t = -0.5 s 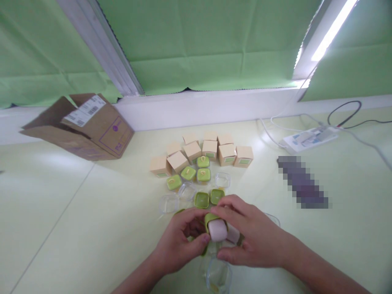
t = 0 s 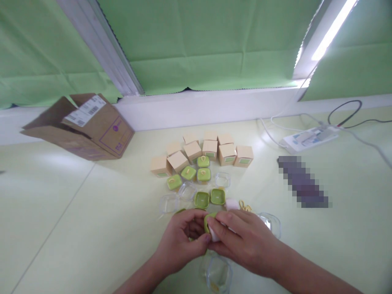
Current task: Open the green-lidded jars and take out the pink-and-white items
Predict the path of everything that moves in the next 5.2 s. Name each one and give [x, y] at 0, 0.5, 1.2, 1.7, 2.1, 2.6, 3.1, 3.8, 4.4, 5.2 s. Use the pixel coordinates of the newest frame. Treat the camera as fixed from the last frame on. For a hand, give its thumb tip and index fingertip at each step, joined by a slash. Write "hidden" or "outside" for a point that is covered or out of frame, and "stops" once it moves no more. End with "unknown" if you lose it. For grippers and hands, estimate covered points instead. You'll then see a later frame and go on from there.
green square lid: [208, 222] [208, 224] [207, 224] [208, 229] [207, 231] [208, 220] [184, 202] [188, 206] [189, 210] [186, 210]
pink-and-white cylinder: [214, 234] [211, 237] [215, 231] [217, 229] [218, 232] [229, 220] [240, 198] [246, 195] stops
small yellow stem pin: hidden hidden hidden hidden hidden [207, 220] [184, 201] [188, 206] [189, 210] [186, 210]
left hand: [213, 239]/[213, 223] [207, 241]/[214, 231] [205, 240]/[212, 216] [214, 241]/[214, 217] [209, 243]/[214, 221] [203, 231]/[205, 210] [182, 212]/[180, 193] [183, 214]/[184, 197] [184, 217]/[188, 201] [183, 221]/[184, 204]
right hand: [210, 245]/[209, 227] [208, 247]/[207, 232] [213, 243]/[212, 225] [213, 249]/[211, 218] [212, 250]/[211, 224] [224, 234]/[223, 216] [238, 205]/[233, 192] [244, 199]/[244, 197] [243, 202]/[242, 198] [241, 208]/[242, 199]

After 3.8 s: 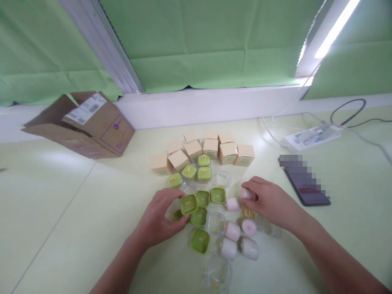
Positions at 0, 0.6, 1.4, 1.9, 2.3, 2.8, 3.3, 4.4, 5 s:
green square lid: [189, 204] [190, 208] [186, 209] [186, 209] [186, 209] [186, 209] [186, 209] [197, 220] [207, 238]
small yellow stem pin: [188, 204] [190, 208] [186, 209] [186, 209] [186, 209] [186, 209] [186, 209] [196, 220] hidden
left hand: [184, 213]/[184, 196] [185, 215]/[188, 200] [183, 219]/[184, 202] [172, 202]/[173, 200] [173, 203]/[174, 208] [174, 203]/[175, 207] [182, 219]/[182, 201] [191, 230]/[198, 211] [203, 247]/[213, 225]
right hand: [245, 198]/[244, 196] [244, 201]/[242, 197] [241, 207]/[243, 198] [249, 181]/[256, 192] [248, 183]/[252, 191] [248, 183]/[252, 191] [248, 183]/[251, 190] [240, 195]/[242, 203] [214, 236]/[217, 240]

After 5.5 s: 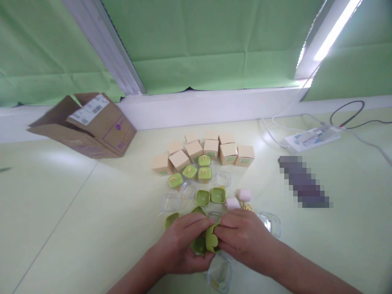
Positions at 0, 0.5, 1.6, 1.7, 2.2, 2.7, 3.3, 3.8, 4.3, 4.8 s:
green square lid: [211, 238] [211, 239] [209, 234] [207, 229] [185, 204] stops
small yellow stem pin: hidden hidden [212, 232] [213, 235] [233, 210] [243, 205] [248, 208] stops
left hand: [208, 249]/[216, 225] [207, 248]/[214, 227] [203, 243]/[210, 221] [200, 238]/[207, 218] [180, 212]/[183, 194] [178, 211]/[182, 194] [179, 214]/[183, 197] [181, 214]/[183, 198] [176, 206]/[177, 196] [154, 187]/[154, 193]
right hand: [211, 234]/[222, 244] [211, 235]/[221, 245] [219, 231]/[223, 241] [222, 229]/[225, 239] [242, 205]/[241, 212] [249, 201]/[249, 208] [252, 205]/[256, 212] [253, 206]/[256, 213] [249, 196]/[259, 207] [253, 180]/[262, 190]

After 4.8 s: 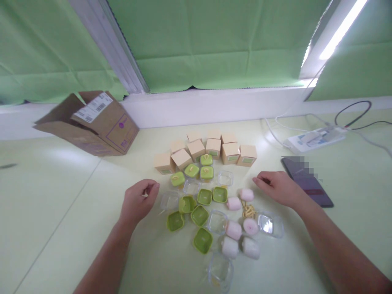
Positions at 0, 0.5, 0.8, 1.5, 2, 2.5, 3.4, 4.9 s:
green square lid: [178, 178] [178, 178] [178, 178] [178, 178] [177, 179] [172, 179] [216, 223] [226, 220]
clear plastic jar: [178, 185] [178, 185] [178, 185] [178, 185] [178, 186] [173, 186] [206, 223] [207, 224]
left hand: [156, 185]/[156, 191] [162, 187]/[161, 189] [161, 185]/[161, 188] [178, 187]/[173, 173] [180, 186]/[176, 176] [174, 186]/[171, 173] [207, 235]/[216, 209] [213, 244]/[217, 213]
right hand: [256, 179]/[264, 190] [255, 181]/[259, 186] [254, 180]/[259, 186] [254, 180]/[259, 186] [255, 180]/[259, 186] [255, 180]/[259, 186] [221, 229]/[228, 222] [229, 207]/[234, 223]

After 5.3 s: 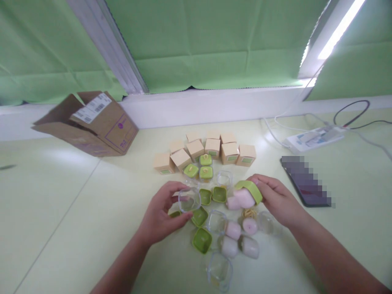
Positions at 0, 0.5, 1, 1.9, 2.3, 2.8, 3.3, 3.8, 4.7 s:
green square lid: [249, 189] [268, 172] [258, 179] [257, 179] [257, 179] [257, 179] [257, 179] [256, 179] [249, 180]
clear plastic jar: [189, 200] [162, 178] [164, 181] stops
pink-and-white cylinder: [244, 198] [261, 176] [253, 183] [252, 183] [252, 183] [252, 183] [252, 183] [252, 184] [248, 190]
left hand: [190, 212]/[187, 190] [165, 185]/[158, 171] [166, 188]/[161, 174] [155, 180]/[154, 176] [155, 186]/[155, 188] [155, 186]/[155, 188] [150, 182]/[149, 184] [159, 187]/[159, 191] [185, 205]/[188, 207]
right hand: [250, 180]/[250, 195] [268, 166]/[269, 179] [259, 175]/[267, 184] [265, 169]/[272, 180] [264, 174]/[268, 182] [265, 174]/[269, 181] [262, 175]/[263, 178] [254, 182]/[257, 178] [254, 185]/[249, 185]

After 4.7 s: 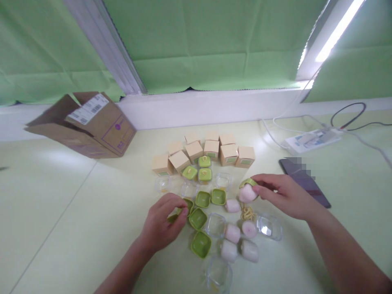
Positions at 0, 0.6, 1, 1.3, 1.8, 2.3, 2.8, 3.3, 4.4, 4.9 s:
green square lid: [249, 183] [224, 224] [221, 226] [219, 227] [211, 222] [209, 223] [208, 228] [208, 229] [209, 229] [209, 224]
pink-and-white cylinder: [247, 193] [228, 238] [226, 241] [224, 242] [220, 230] [218, 232] [217, 235] [214, 239] [222, 230] [225, 227]
left hand: [184, 209]/[187, 211] [213, 244]/[220, 220] [219, 249]/[222, 225] [218, 250]/[223, 219] [217, 238]/[215, 220] [220, 241]/[214, 226] [218, 244]/[214, 231] [212, 246]/[214, 237] [212, 243]/[215, 215] [209, 238]/[212, 213]
right hand: [254, 188]/[249, 188] [231, 232]/[231, 240] [228, 232]/[226, 239] [226, 231]/[222, 231] [219, 251]/[217, 227] [213, 246]/[214, 225] [211, 249]/[215, 238] [212, 249]/[214, 242] [216, 249]/[213, 224] [221, 244]/[217, 220]

